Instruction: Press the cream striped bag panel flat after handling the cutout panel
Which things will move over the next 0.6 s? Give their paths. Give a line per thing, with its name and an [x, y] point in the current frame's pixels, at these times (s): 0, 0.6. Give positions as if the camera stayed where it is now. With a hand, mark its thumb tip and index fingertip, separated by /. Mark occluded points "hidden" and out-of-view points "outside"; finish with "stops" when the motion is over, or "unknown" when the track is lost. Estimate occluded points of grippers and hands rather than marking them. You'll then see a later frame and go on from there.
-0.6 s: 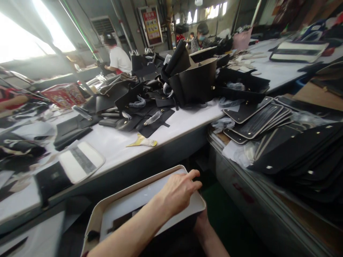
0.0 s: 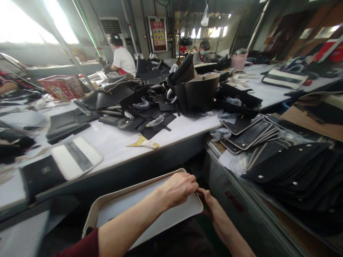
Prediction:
left hand: [191, 190]/[193, 193] [97, 208]/[93, 197]
right hand: [202, 191]/[192, 191] [185, 186]/[193, 195]

